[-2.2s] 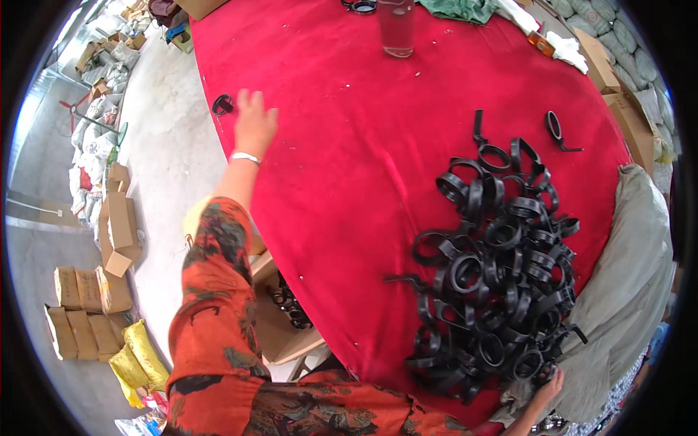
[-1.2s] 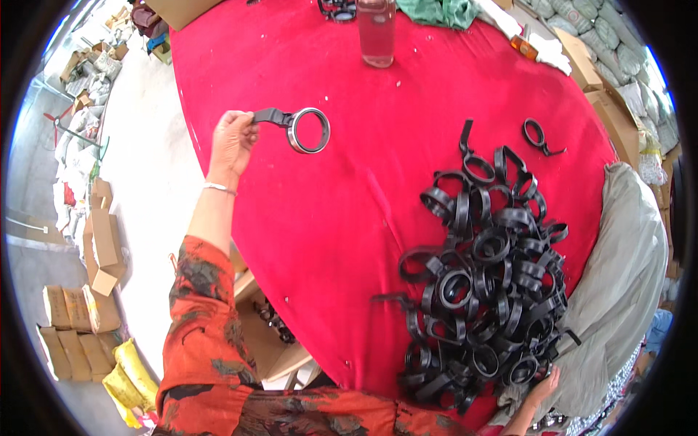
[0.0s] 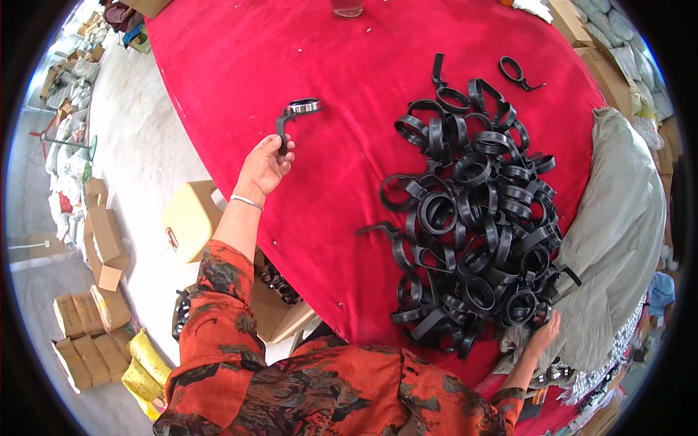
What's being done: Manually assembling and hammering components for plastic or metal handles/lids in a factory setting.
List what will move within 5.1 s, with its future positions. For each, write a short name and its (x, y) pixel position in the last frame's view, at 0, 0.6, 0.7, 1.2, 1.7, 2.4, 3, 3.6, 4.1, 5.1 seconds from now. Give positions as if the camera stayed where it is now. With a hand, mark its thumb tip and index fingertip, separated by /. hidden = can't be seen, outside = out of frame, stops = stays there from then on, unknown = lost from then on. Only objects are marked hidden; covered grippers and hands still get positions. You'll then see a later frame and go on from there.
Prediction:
black ring handle with fitted metal band: (298, 110) (341, 158) (346, 160) (336, 174) (336, 269) (495, 324) (503, 346) (512, 366) (416, 359) hidden
pile of black plastic ring handles: (474, 218) (474, 218) (474, 218) (474, 218) (474, 218) (474, 218) (474, 218) (474, 218) (474, 218) (490, 219)
left hand: (279, 137)/(282, 139) (313, 188)/(317, 183) (318, 189)/(321, 183) (317, 190)/(322, 190) (323, 269)/(326, 258) (426, 339)/(432, 340) (442, 355)/(446, 354) (383, 333)/(388, 329) (396, 359)/(397, 349) (439, 292)/(428, 256)
right hand: (555, 311)/(548, 309) (544, 327)/(544, 320) (537, 339)/(542, 332) (501, 348)/(503, 342) (463, 352)/(464, 343) (455, 340)/(455, 326) (469, 362)/(462, 354) (479, 379)/(483, 379) (405, 388)/(403, 381) (474, 306)/(470, 296)

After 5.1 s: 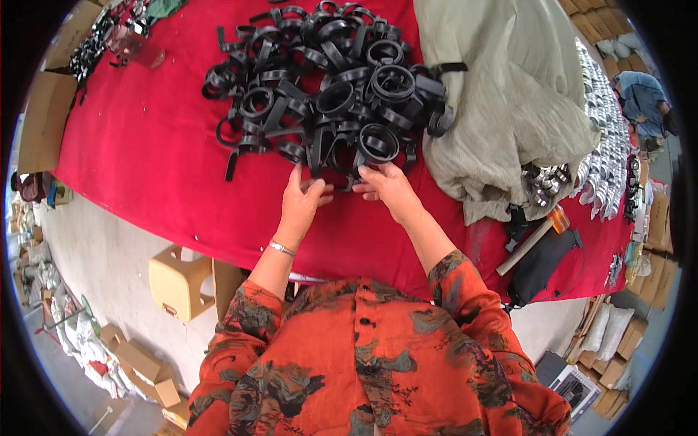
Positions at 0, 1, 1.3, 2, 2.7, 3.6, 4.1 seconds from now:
grey-green woven sack of metal rings: (507, 104) (521, 116) (507, 118) (513, 121) (531, 110) (509, 118) (519, 97)
pile of black plastic ring handles: (322, 93) (332, 72) stops
left hand: (319, 177)/(298, 160) (446, 188)/(434, 154) (447, 178)/(432, 141) (451, 121)/(466, 131) (519, 155)/(518, 164) (420, 165)/(416, 164) (499, 142)/(475, 88)
right hand: (363, 166)/(363, 164) (478, 195)/(475, 192) (505, 186)/(499, 179) (457, 158)/(455, 146) (479, 173)/(479, 155) (543, 140)/(543, 130) (511, 136)/(508, 128)

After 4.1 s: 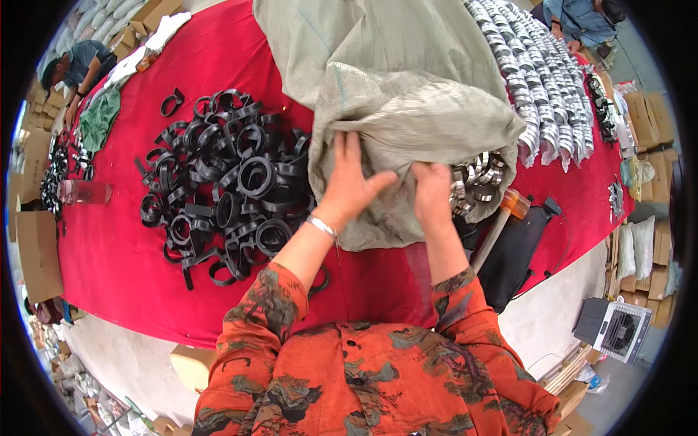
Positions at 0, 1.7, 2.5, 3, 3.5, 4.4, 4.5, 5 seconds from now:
grey-green woven sack of metal rings: (404, 114) (389, 93) (399, 96) (400, 95) (393, 103) (415, 159) stops
black plastic ring handle: (317, 279) (317, 279) (317, 279) (317, 279) (317, 279) (317, 279) (312, 282) (291, 298)
left hand: (396, 177)/(354, 131) (396, 156)/(398, 131) (354, 104)/(359, 93) (329, 82)/(344, 84) (328, 84)/(337, 94) (298, 311)/(294, 305) (309, 306)/(299, 292) (290, 307)/(299, 291)
right hand: (410, 163)/(407, 154) (418, 78)/(431, 76) (453, 69)/(446, 50) (469, 129)/(491, 104) (493, 96)/(482, 93) (373, 274)/(373, 259) (375, 269)/(373, 257) (367, 281)/(352, 269)

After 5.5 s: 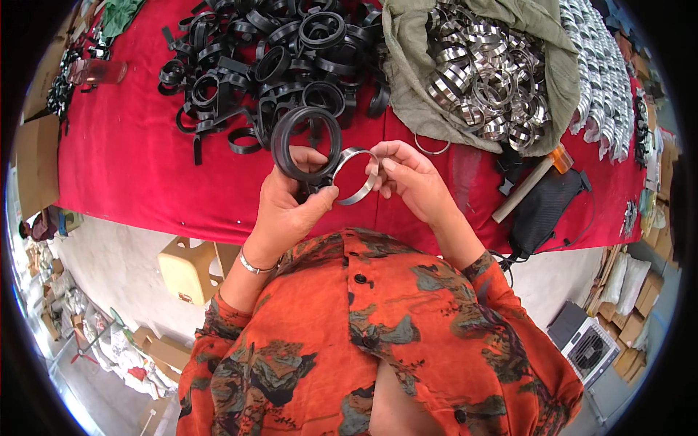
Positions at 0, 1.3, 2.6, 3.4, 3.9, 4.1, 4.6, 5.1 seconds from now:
black plastic ring handle: (306, 147) (303, 152) (283, 137) (317, 149) (323, 148) (321, 151) (323, 161) (302, 163)
shiny metal ring: (354, 177) (306, 198) (319, 168) (326, 139) (324, 144) (322, 147) (324, 157) (303, 159)
left hand: (333, 190)/(321, 161) (308, 180)/(314, 163) (298, 166)/(304, 146) (335, 179)/(324, 157) (329, 166)/(321, 170) (314, 162)/(315, 170) (309, 168)/(317, 174) (302, 169)/(310, 175)
right hand: (388, 160)/(374, 152) (346, 213)/(340, 205) (368, 165)/(353, 176) (349, 174)/(346, 166) (342, 183)/(339, 174) (340, 186)/(335, 176) (360, 143)/(353, 149) (336, 166)/(330, 148)

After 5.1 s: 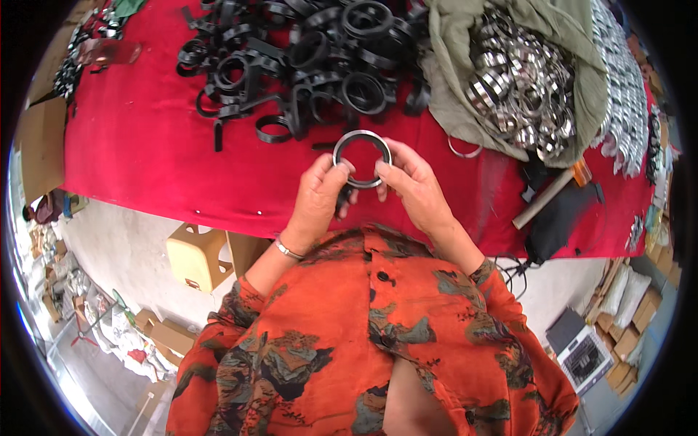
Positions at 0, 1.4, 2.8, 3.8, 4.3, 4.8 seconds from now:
black plastic ring handle: (360, 162) (166, 123) stops
shiny metal ring: (362, 159) (166, 118) stops
black plastic ring handle: (363, 93) (399, 192) (365, 146) (380, 180) (383, 194) (372, 200)
shiny metal ring: (466, 145) (466, 145) (379, 201) (387, 186) (392, 199) (375, 201)
left hand: (344, 164)/(350, 171) (386, 218)/(397, 213) (355, 172)/(359, 160) (364, 183)/(364, 192) (370, 201)/(372, 193) (357, 200)/(357, 199)
right hand: (382, 165)/(373, 145) (433, 169)/(420, 186) (405, 215)/(399, 211) (407, 172)/(415, 161) (407, 170)/(407, 159) (392, 177)/(392, 162)

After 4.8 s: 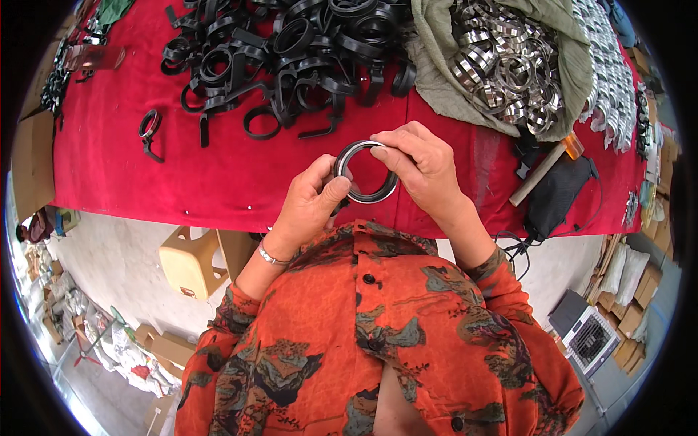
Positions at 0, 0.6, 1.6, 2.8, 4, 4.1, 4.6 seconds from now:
black plastic ring handle: (363, 173) (349, 158) (154, 135) stops
shiny metal ring: (366, 172) (352, 155) (153, 133) stops
black plastic ring handle: (312, 99) (312, 99) (312, 99) (341, 146) (337, 99) (333, 99) (328, 102)
shiny metal ring: hidden hidden hidden (491, 98) (378, 148) (372, 148) (365, 157)
left hand: (347, 178)/(347, 180) (330, 160)/(335, 172) (155, 139)/(144, 140) (336, 161)/(339, 165) (341, 148)/(345, 127) (339, 150)/(340, 127) (341, 152)/(338, 128)
right hand: (381, 153)/(380, 137) (383, 148)/(366, 132) (350, 155)/(345, 134) (485, 108)/(493, 102) (415, 141)/(394, 138) (412, 147)/(397, 137) (388, 166)/(380, 163)

